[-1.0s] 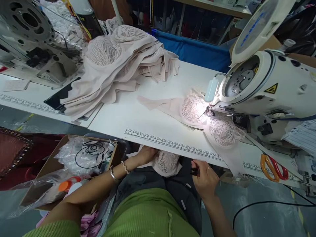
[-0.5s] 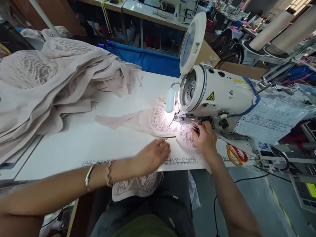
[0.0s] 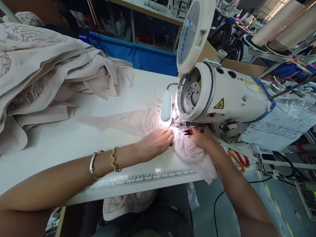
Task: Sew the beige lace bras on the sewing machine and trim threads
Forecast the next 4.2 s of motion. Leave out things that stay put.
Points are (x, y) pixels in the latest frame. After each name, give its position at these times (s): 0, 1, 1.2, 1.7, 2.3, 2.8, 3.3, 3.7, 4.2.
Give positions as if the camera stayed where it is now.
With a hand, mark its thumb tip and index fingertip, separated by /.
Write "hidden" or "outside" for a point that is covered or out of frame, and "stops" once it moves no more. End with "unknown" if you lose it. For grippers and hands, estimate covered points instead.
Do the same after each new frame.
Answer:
beige lace bra: (174, 134) (169, 130) (170, 132) (169, 134) (163, 137) (163, 138) (160, 136) (160, 136) (158, 134)
black thread snips: (189, 132) (183, 138) (185, 133) (183, 140) (179, 140) (182, 142) (182, 144) stops
left hand: (165, 140)/(166, 142) (157, 127)/(166, 131) (166, 134)/(168, 135) (163, 140)/(172, 132) (160, 127)/(169, 130) (168, 135)/(166, 141) (166, 132)/(167, 137) (164, 130)/(169, 132) (166, 133)/(164, 137)
right hand: (190, 131)/(184, 126) (185, 135)/(176, 134) (180, 132)/(182, 137) (187, 137)/(173, 130) (185, 136)/(173, 129) (187, 137)/(175, 133) (183, 135)/(173, 136) stops

